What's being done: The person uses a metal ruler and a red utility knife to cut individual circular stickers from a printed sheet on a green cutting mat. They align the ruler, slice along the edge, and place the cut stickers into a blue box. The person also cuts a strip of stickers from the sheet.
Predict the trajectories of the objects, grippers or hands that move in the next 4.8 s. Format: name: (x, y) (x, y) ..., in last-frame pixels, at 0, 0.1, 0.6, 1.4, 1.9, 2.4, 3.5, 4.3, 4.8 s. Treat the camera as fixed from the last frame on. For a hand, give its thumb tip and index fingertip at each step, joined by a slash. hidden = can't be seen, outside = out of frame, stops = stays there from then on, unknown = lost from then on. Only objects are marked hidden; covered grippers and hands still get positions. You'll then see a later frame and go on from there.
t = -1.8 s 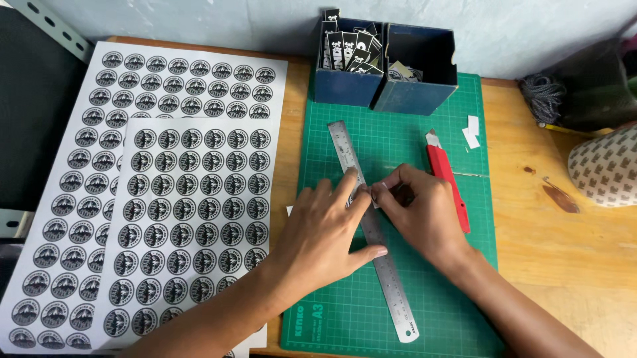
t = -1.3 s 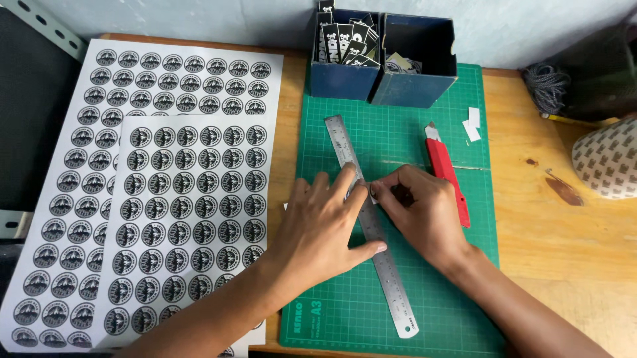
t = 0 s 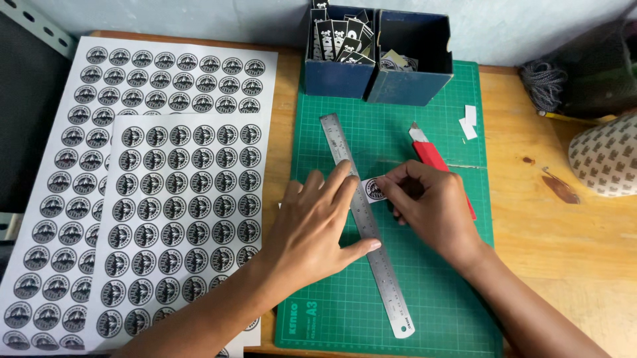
metal ruler: (366, 226) (366, 226) (366, 226) (366, 226) (366, 226) (366, 226) (369, 230) (375, 218) (373, 214)
square sticker with round logo: (374, 189) (375, 189) (375, 189) (387, 187) (379, 183) (392, 157) hidden hidden hidden
square sticker with round logo: hidden hidden hidden hidden hidden hidden (377, 202) (384, 196) (384, 187)
strip of logo stickers: hidden hidden hidden (336, 205) (336, 205) (336, 205) (343, 210) (359, 208) (358, 199)
left hand: (378, 245)/(352, 186) (378, 245)/(352, 185) (378, 245)/(354, 186) (376, 202)/(369, 189) (369, 192)/(369, 195) (368, 185)/(369, 184) (351, 203)/(340, 153) (364, 214)/(376, 167) (358, 201)/(367, 182)
right hand: (380, 181)/(387, 194) (380, 181)/(388, 193) (378, 181)/(387, 195) (393, 188)/(391, 189) (393, 184)/(385, 192) (408, 166)/(404, 169) (371, 237)/(372, 203) (385, 239)/(389, 204) (374, 237)/(382, 197)

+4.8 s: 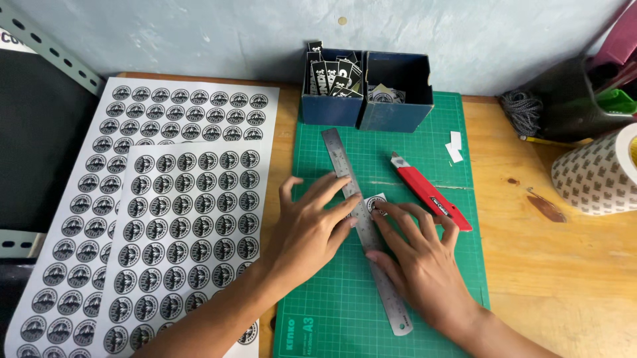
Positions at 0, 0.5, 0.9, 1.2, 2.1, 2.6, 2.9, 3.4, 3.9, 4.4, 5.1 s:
red utility knife: (430, 194) (430, 194) (430, 194) (430, 194) (430, 194) (430, 194) (430, 194) (430, 194) (431, 190) (402, 227) (389, 238)
left hand: (352, 219)/(360, 201) (374, 249)/(359, 199) (376, 247)/(360, 198) (381, 251)/(362, 201) (381, 252)/(362, 209) (381, 251)/(362, 211) (383, 256)/(362, 208) (385, 258)/(364, 215) stops
right hand: (367, 253)/(374, 215) (372, 268)/(375, 218) (376, 268)/(374, 220) (375, 269)/(374, 219) (381, 267)/(374, 228) (380, 266)/(374, 229) (380, 267)/(375, 228) (401, 239)/(394, 200) (428, 201)/(426, 176) (395, 246)/(392, 199) (385, 268)/(380, 220)

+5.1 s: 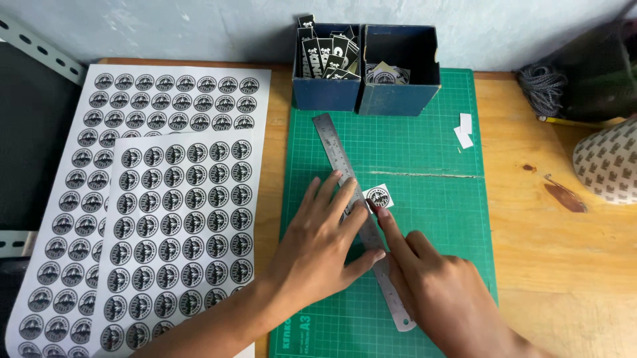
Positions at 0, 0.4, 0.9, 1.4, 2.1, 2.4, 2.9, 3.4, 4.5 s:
red utility knife: (390, 235) (436, 222) (438, 159) (445, 165) stops
square sticker with round logo: (378, 198) (378, 198) (378, 198) (379, 198) (379, 197) (391, 189) (419, 149) (408, 55) hidden
strip of logo stickers: (346, 211) (346, 211) (346, 211) (346, 211) (346, 211) (346, 211) (346, 211) (366, 213) (346, 222)
left hand: (382, 251)/(362, 210) (383, 253)/(360, 212) (382, 257)/(357, 205) (381, 256)/(359, 205) (383, 255)/(359, 199) (383, 254)/(358, 204) (384, 254)/(360, 200) (365, 227)/(361, 195) (375, 238)/(349, 182)
right hand: (386, 262)/(381, 213) (431, 242)/(437, 186) (426, 181)/(422, 136) (385, 209)/(373, 160) (381, 197)/(386, 160) (395, 182)/(402, 195) (434, 158)/(424, 164) (443, 46)/(426, 58) (375, 247)/(372, 201)

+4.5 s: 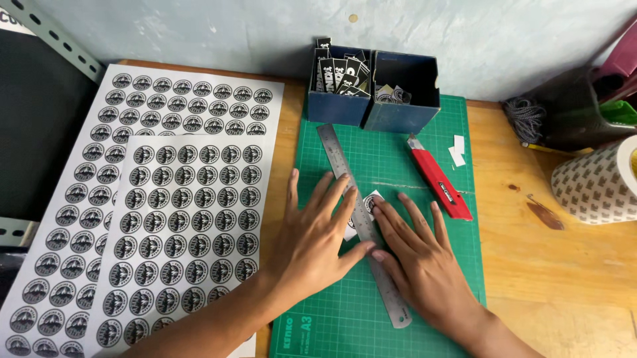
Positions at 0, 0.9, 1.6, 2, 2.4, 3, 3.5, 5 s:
strip of logo stickers: (351, 226) (355, 224) (351, 205) (351, 201) (351, 199) (357, 202) stops
left hand: (375, 244)/(353, 190) (373, 245)/(351, 194) (372, 248)/(359, 193) (378, 249)/(361, 194) (376, 250)/(361, 192) (378, 254)/(362, 193) (377, 253)/(363, 193) (382, 260)/(363, 213)
right hand: (374, 253)/(373, 209) (372, 257)/(375, 216) (370, 250)/(372, 204) (372, 272)/(374, 214) (371, 273)/(369, 218) (384, 277)/(375, 236) stops

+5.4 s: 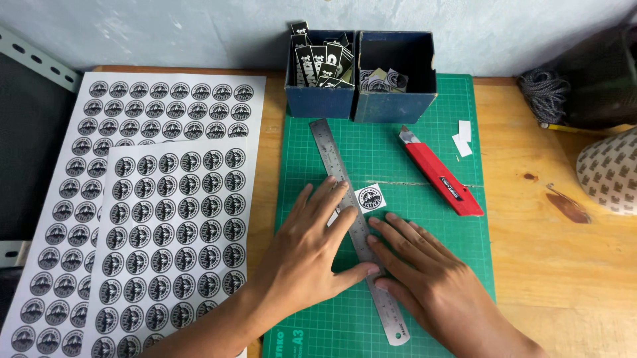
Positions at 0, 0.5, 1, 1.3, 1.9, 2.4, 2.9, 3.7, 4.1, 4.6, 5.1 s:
red utility knife: (441, 174) (438, 173) (388, 233) (379, 237) (375, 275) (431, 208) (426, 262) stops
right hand: (377, 283)/(366, 239) (423, 200)/(450, 142) (389, 228)/(375, 186) (386, 237)/(368, 191) (392, 282)/(381, 229) (431, 203)/(418, 160) (384, 207)/(370, 160) (381, 198)/(365, 157) (380, 196)/(360, 155) (381, 195)/(355, 148) (371, 184)/(371, 135)

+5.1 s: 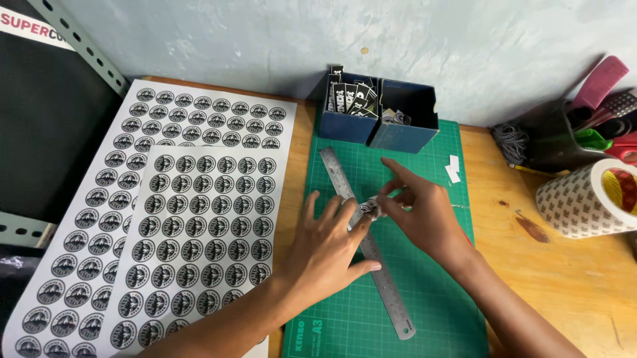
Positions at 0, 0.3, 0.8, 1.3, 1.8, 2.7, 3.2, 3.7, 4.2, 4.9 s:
metal ruler: (366, 243) (366, 243) (366, 243) (373, 246) (373, 246) (373, 246) (370, 243) (370, 241) (372, 239) (387, 217)
red utility knife: (465, 214) (465, 214) (465, 214) (465, 214) (465, 214) (465, 214) (446, 205) (423, 215) (406, 233) (423, 232)
square sticker with round logo: (376, 206) (375, 206) (391, 190) (384, 197) (367, 201) (414, 122) hidden hidden hidden hidden
left hand: (379, 267)/(372, 213) (378, 266)/(369, 213) (385, 252)/(366, 210) (360, 205)/(358, 213) (366, 206)/(355, 224) (366, 223)/(365, 224) (345, 221)/(354, 200) (376, 242)/(358, 198) (365, 249)/(363, 183) (351, 221)/(351, 205)
right hand: (381, 199)/(383, 159) (379, 196)/(382, 162) (404, 179)/(412, 134) (400, 188)/(410, 149) (383, 205)/(374, 198) (452, 115)/(446, 107) (424, 212)/(430, 188) (389, 227)/(383, 199) (382, 241)/(372, 202) (394, 240)/(400, 195)

